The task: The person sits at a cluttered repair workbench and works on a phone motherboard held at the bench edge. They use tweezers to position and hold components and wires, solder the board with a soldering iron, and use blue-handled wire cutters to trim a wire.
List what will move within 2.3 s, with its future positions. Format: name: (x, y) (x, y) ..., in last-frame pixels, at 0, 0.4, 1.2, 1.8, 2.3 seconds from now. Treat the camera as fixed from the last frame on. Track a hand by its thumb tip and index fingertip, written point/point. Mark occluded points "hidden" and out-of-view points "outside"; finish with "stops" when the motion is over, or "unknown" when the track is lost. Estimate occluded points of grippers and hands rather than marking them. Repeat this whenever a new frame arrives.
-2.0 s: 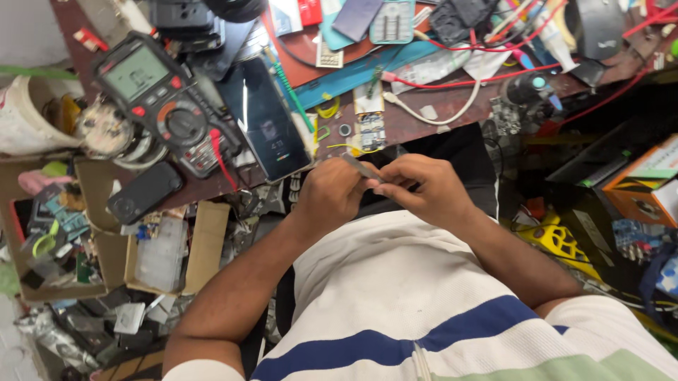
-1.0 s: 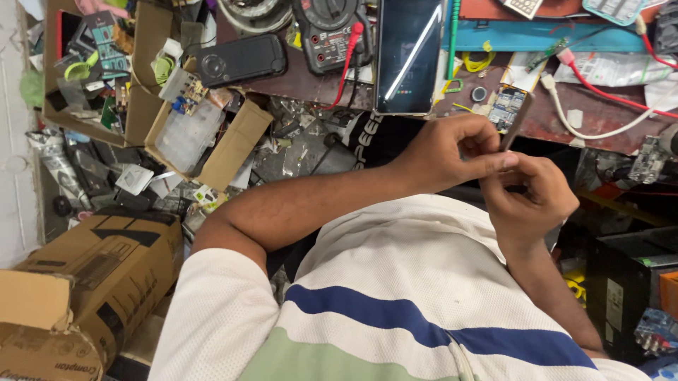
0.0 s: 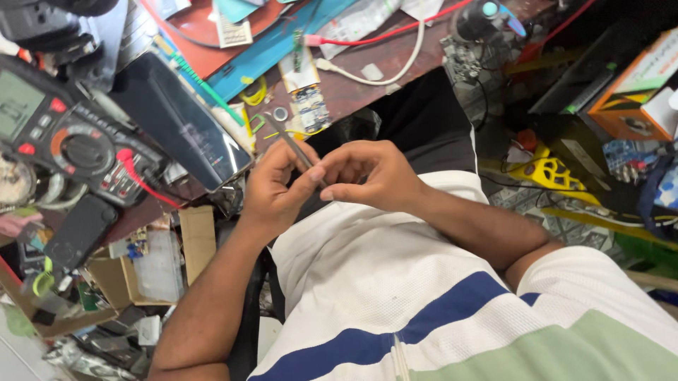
metal tweezers: (296, 149) (290, 171) (288, 149) (365, 130) (405, 121)
left hand: (321, 172)/(314, 169) (306, 183)/(300, 182) (290, 159)/(286, 152) (352, 157)/(349, 140) (372, 170)/(361, 159)
right hand: (329, 194)/(323, 172) (326, 204)/(310, 186) (318, 202)/(306, 161) (365, 157)/(366, 141) (416, 105)/(414, 106)

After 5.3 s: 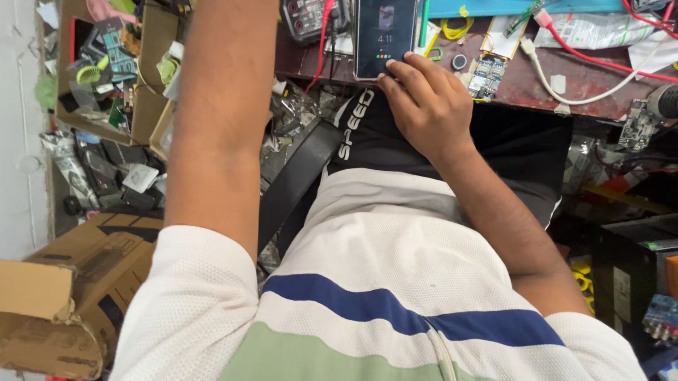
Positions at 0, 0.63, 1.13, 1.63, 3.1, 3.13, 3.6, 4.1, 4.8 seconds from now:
blue-handled wire cutters: hidden hidden hidden hidden hidden hidden hidden outside (503, 165)
right hand: (387, 82)/(387, 78) (380, 95)/(377, 83) (414, 190)/(419, 181) (579, 313)/(586, 307) unknown

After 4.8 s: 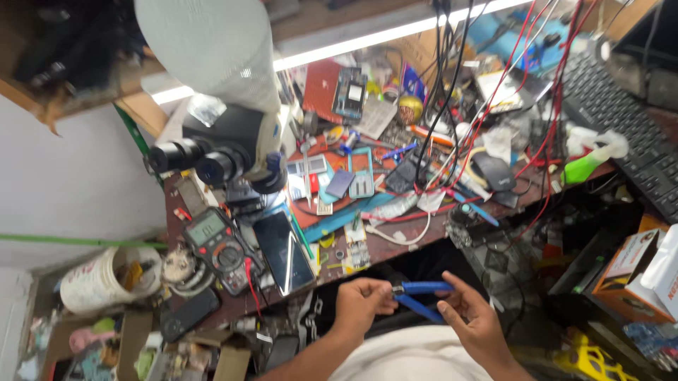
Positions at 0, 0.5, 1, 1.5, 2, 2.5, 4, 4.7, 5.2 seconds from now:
blue-handled wire cutters: (421, 296) (416, 320) (414, 291) (419, 280) (415, 285) (413, 285) (422, 288) (415, 291) (415, 292)
short yellow wire: (345, 275) (345, 275) (345, 275) (369, 274) (369, 277) (373, 280) stops
left hand: (389, 283)/(392, 284) (407, 315)/(408, 317) (361, 271)/(357, 268) (365, 283)/(358, 270) (357, 288)/(355, 280) (360, 294)/(360, 288) (367, 290)/(368, 283) (367, 284)/(365, 284) (367, 285)/(367, 283)
right hand: (438, 303)/(443, 273) (414, 340)/(416, 299) (415, 315)/(414, 280) (427, 305)/(420, 273) (424, 309)/(415, 277) (422, 308)/(416, 276) (429, 310)/(422, 278) (422, 313)/(414, 282) (423, 313)/(415, 283)

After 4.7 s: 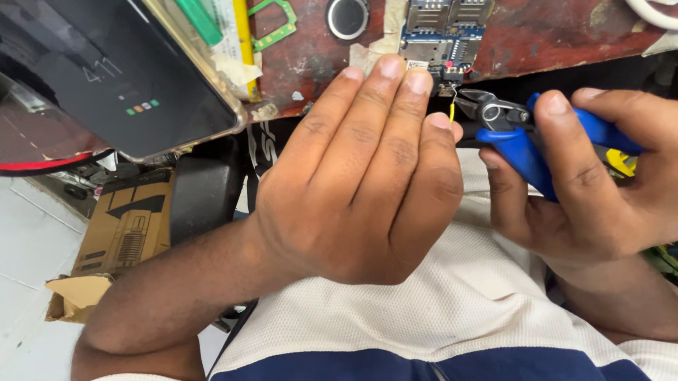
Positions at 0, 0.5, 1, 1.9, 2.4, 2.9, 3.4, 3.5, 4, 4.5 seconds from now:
metal tweezers: hidden hidden hidden hidden hidden hidden hidden hidden outside (313, 48)
blue-handled wire cutters: (528, 129) (524, 124) (519, 124) (568, 122) outside hidden hidden hidden hidden hidden
short yellow wire: (452, 111) (455, 110) (454, 110) (444, 118) (245, 154) hidden outside outside hidden hidden
left hand: (419, 129)/(409, 113) (417, 136)/(416, 114) (416, 135)/(410, 114) (425, 131)/(404, 128) (357, 144)/(358, 163) outside outside outside (389, 11)/outside (396, 103)/(389, 76)
right hand: (501, 155)/(548, 105) (503, 151)/(544, 102) (492, 148)/(540, 100) (514, 140)/(599, 95) (572, 11)/outside unknown

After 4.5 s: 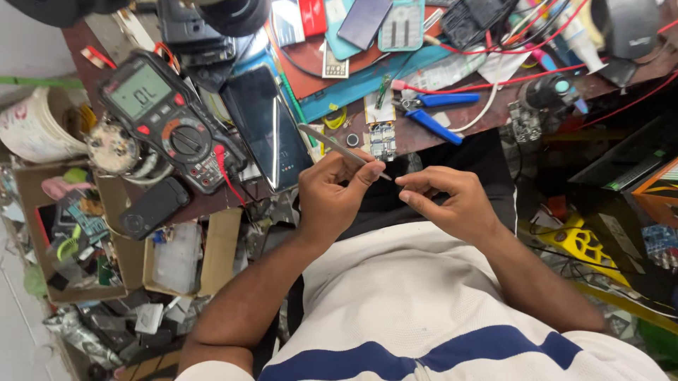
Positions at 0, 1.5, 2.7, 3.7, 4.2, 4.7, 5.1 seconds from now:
metal tweezers: (344, 151) (338, 200) (342, 202) (387, 220) (469, 200) (471, 211) (447, 193)
left hand: (374, 164)/(371, 159) (380, 189)/(362, 175) (383, 200)/(364, 176) (391, 199)/(388, 191) (371, 169)/(378, 160) (367, 169)/(368, 159) (371, 164)/(369, 157)
right hand: (405, 197)/(402, 181) (397, 185)/(403, 159) (396, 196)/(401, 168) (405, 211)/(409, 187) (428, 195)/(439, 184) (439, 209)/(436, 191) (408, 196)/(404, 177)

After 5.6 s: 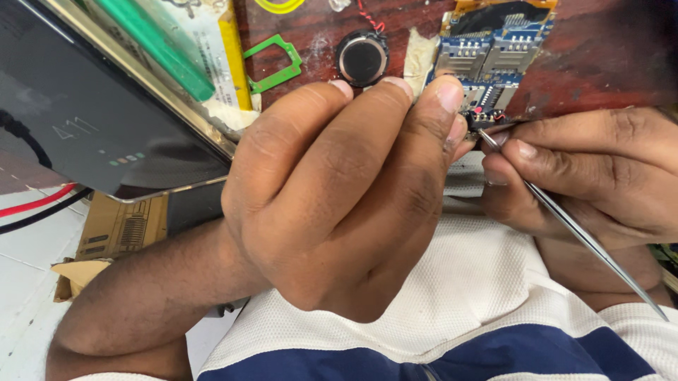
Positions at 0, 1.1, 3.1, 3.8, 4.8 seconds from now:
metal tweezers: (572, 224) (584, 216) (299, 144) (290, 244) (287, 260)
left hand: (399, 126)/(409, 101) (387, 133)/(404, 90) (360, 142)/(325, 132) (379, 231)/(317, 247) (385, 251)/(320, 256)
right hand: (499, 174)/(519, 153) (502, 151)/(524, 156) unknown

